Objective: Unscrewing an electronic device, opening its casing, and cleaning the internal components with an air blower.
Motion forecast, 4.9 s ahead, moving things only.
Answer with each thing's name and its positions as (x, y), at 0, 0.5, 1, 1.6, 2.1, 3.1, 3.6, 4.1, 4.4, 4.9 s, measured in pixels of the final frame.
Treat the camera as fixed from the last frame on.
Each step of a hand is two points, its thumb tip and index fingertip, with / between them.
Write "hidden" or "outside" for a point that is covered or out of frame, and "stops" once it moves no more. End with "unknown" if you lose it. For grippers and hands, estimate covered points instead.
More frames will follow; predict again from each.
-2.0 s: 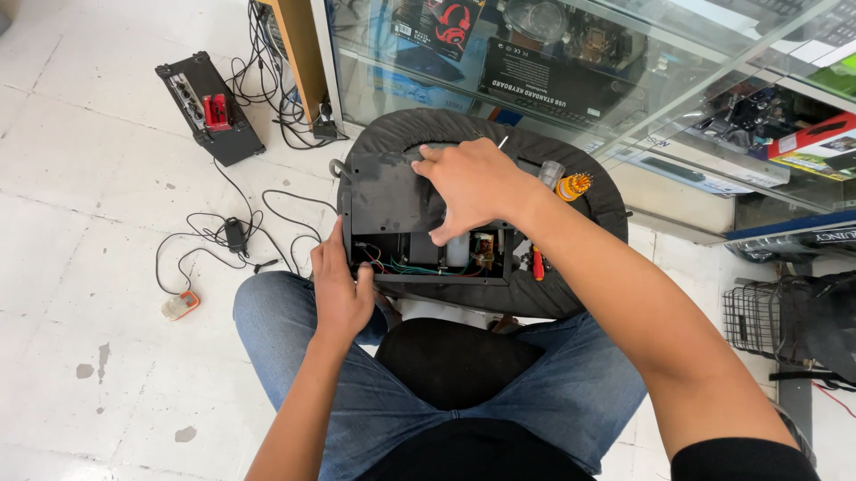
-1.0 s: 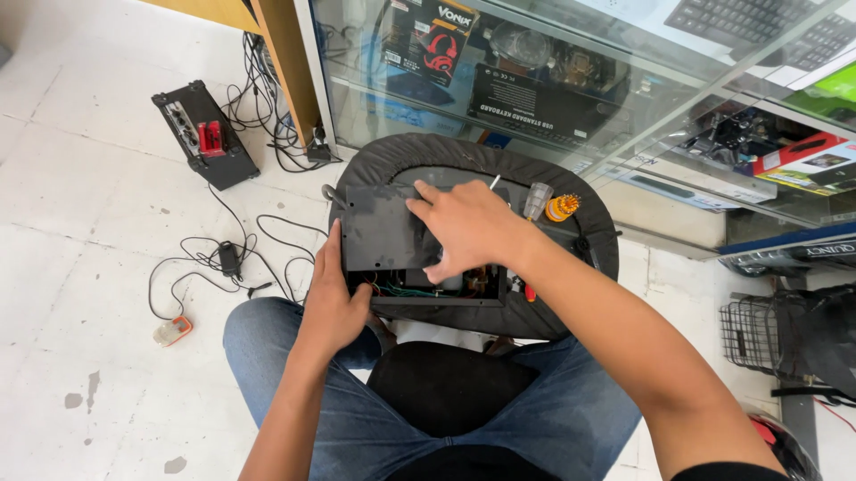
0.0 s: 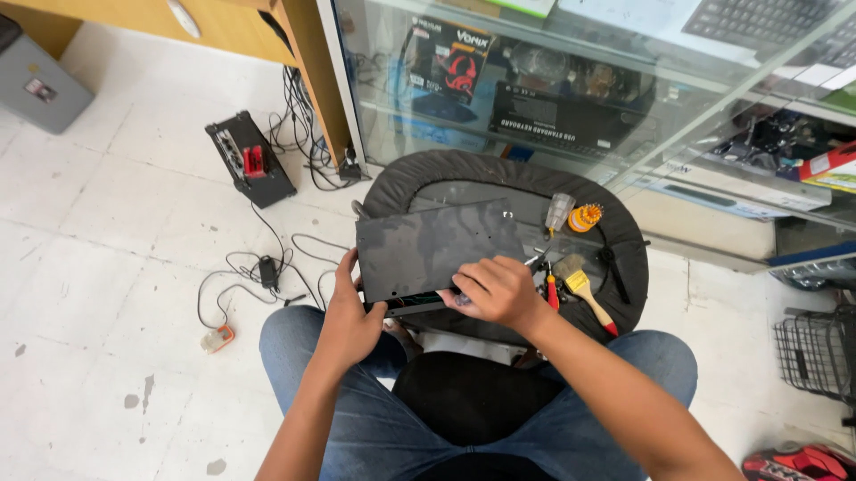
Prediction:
black metal cover panel: (439, 249) (457, 226) (457, 215) (476, 222) (453, 231) (443, 233) stops
black electronic device casing: (421, 302) (439, 274) (458, 267) (469, 275) (454, 285) (447, 287) (445, 292) (443, 293) (441, 286) (443, 293)
screwdriver with translucent handle: (498, 279) (511, 263) (498, 318) (501, 339) (590, 326) (577, 246) stops
black handheld air blower: (613, 271) (613, 271) (613, 271) (613, 271) (613, 271) (625, 255) (670, 247) (559, 312) (568, 329) (552, 362)
left hand: (382, 305)/(351, 247) (413, 270)/(383, 193) (415, 256)/(384, 194) (436, 252)/(398, 196) (411, 268)/(365, 219) (401, 274)/(349, 229) (402, 275)/(348, 233) (401, 277)/(341, 226) (394, 265)/(341, 220) (397, 271)/(345, 225)
right hand: (444, 285)/(458, 278) (459, 264)/(477, 263) (476, 310)/(498, 271) (477, 334)/(501, 293) (579, 307)/(588, 293) (615, 260)/(645, 251) (658, 249)/(672, 243) (593, 322)/(562, 286) (587, 347)/(568, 297) (576, 374)/(555, 318)

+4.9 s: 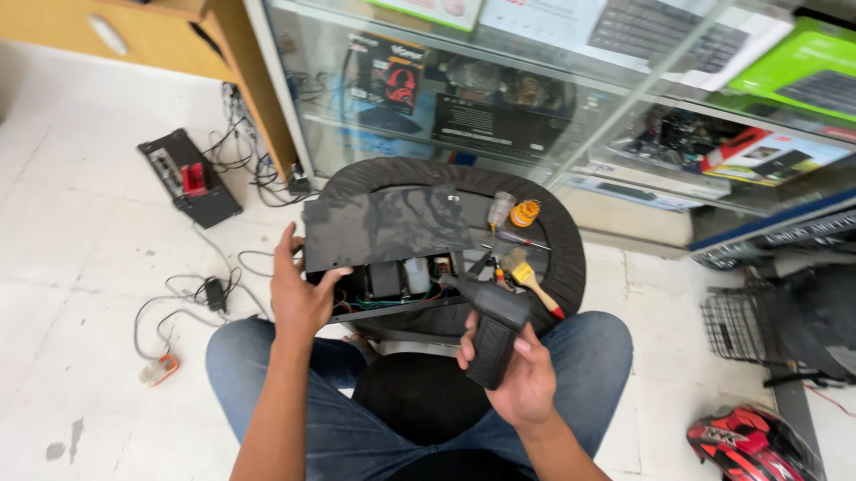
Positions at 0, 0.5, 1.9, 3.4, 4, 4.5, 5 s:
black handheld air blower: (495, 329) (473, 334) (421, 349) (471, 314) (462, 305) (454, 290) (493, 308)
left hand: (347, 267)/(292, 225) (351, 272)/(290, 229) (358, 289)/(290, 244) (355, 279)/(283, 233) (353, 271)/(283, 226) (355, 268)/(280, 223) (400, 276)/(319, 232)
right hand: (516, 336)/(495, 290) (495, 339)/(472, 302) (438, 350)/(419, 312) (467, 324)/(465, 313) (465, 312)/(457, 300) (457, 300)/(459, 271) (497, 321)/(505, 298)

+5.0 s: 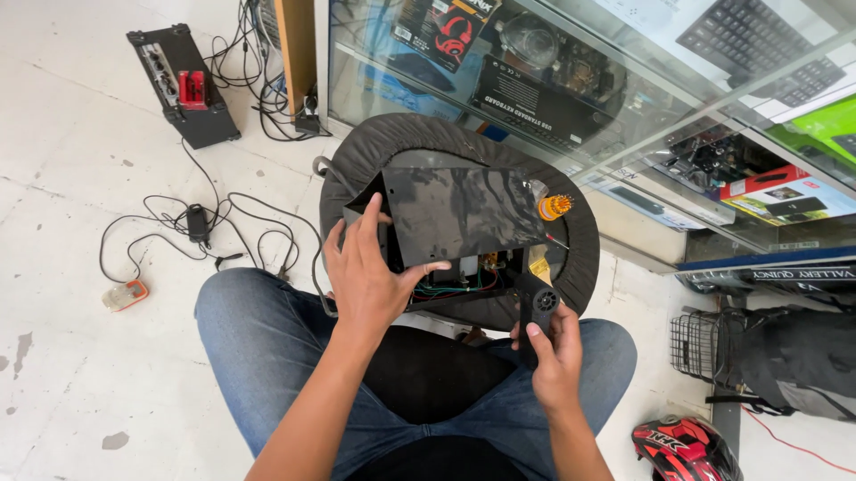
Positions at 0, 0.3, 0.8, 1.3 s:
black handheld air blower: (535, 314) (535, 309) (546, 313) (528, 288)
right hand: (532, 325)/(542, 302) (535, 319)/(538, 298) (562, 319)/(543, 304) (523, 298)/(529, 279)

